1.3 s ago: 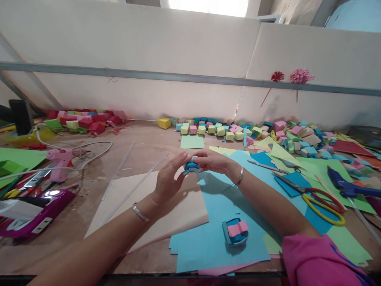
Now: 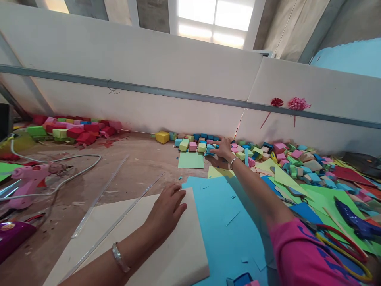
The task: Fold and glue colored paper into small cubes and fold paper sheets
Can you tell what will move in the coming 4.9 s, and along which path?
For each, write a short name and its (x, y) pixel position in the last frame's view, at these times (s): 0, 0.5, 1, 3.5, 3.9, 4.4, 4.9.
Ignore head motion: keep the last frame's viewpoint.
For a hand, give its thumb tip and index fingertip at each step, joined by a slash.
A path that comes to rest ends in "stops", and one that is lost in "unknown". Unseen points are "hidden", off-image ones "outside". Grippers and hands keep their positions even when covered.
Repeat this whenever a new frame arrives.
blue paper cube with pink insert: (244, 281) (244, 281) hidden (220, 153) stops
left hand: (182, 203)/(186, 196) (182, 203)/(186, 194) (182, 203)/(185, 193) (188, 213)/(197, 192) (186, 208)/(195, 192) stops
right hand: (211, 151)/(211, 144) (209, 152)/(210, 145) (209, 154)/(210, 144) (221, 150)/(223, 147) (221, 155)/(222, 149) (223, 153)/(221, 149) (225, 158)/(219, 155)

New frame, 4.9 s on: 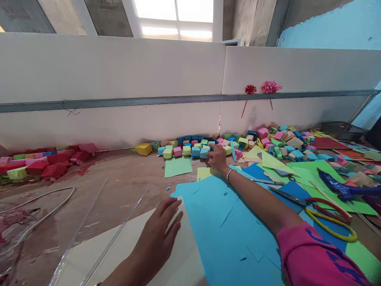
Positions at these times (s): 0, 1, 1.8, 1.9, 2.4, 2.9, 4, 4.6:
light green paper square: (178, 167) (179, 167) (175, 175) (195, 182) (212, 238) (241, 193) (246, 192) (246, 192)
large cream paper sheet: (134, 254) (134, 254) (134, 254) (134, 254) (134, 254) (134, 254) (134, 254) (152, 266)
left hand: (176, 219)/(183, 204) (175, 220)/(181, 212) (171, 208)/(167, 184) (175, 210)/(172, 186) (174, 266)/(172, 256) unknown
right hand: (211, 157)/(205, 155) (189, 177)/(189, 178) (192, 171)/(188, 167) (211, 179)/(208, 175) (245, 242)/(234, 228) (250, 222)/(240, 209) (167, 230)/(165, 230) outside

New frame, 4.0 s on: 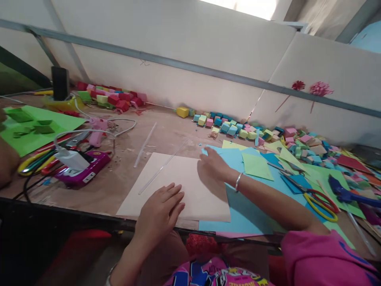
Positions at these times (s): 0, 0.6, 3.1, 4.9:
red and yellow handled scissors: (313, 198) (313, 198) (312, 186) (310, 190)
right hand: (200, 161)/(197, 162) (219, 199)/(210, 196) (336, 187)/(319, 184) (345, 178)/(346, 174)

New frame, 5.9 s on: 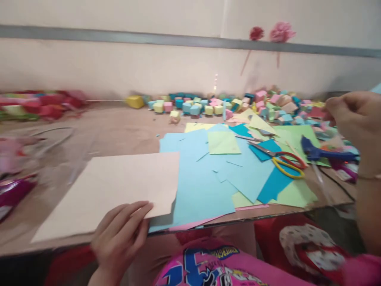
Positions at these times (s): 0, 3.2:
large light blue paper sheet: (193, 183) (186, 191)
left hand: (143, 216)/(150, 208) (171, 228)/(174, 200)

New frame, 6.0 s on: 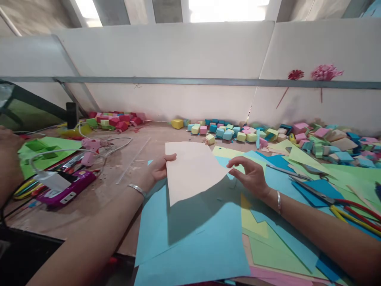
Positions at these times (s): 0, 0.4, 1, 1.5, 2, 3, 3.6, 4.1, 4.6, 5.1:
large cream paper sheet: (192, 170) (195, 176) (203, 162) (205, 161) (214, 154) (210, 164) (203, 183) (204, 184) (207, 187) (205, 188)
left hand: (179, 158)/(184, 156) (180, 162)/(185, 157) (180, 160)/(181, 157) (185, 161)/(184, 158) (181, 148)/(186, 153) (182, 149)/(184, 153) (185, 166)/(185, 160) (184, 166)/(184, 159) (183, 172)/(184, 167) (185, 173)/(185, 173)
right hand: (229, 171)/(228, 162) (231, 173)/(227, 172) (231, 164)/(230, 169) (232, 161)/(236, 170) (239, 154)/(242, 162) (235, 161)/(241, 165) (228, 165)/(228, 164) (230, 162)/(231, 167) (231, 164)/(232, 165) (230, 166)/(232, 166)

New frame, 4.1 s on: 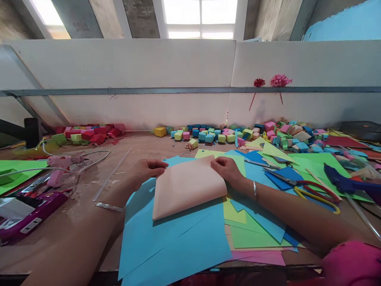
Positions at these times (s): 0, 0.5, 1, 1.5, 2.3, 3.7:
large cream paper sheet: (189, 187) (191, 190) (190, 191) (190, 191) (193, 194) (197, 196)
left hand: (167, 172)/(167, 166) (167, 179)/(168, 174) (169, 179)/(169, 179) (169, 178)/(169, 178) (169, 181)/(171, 180) (192, 180)/(184, 185)
right hand: (211, 163)/(213, 168) (212, 164)/(213, 165) (210, 166)/(213, 166) (212, 164)/(213, 165) (215, 165)/(215, 168) (215, 171)/(216, 175)

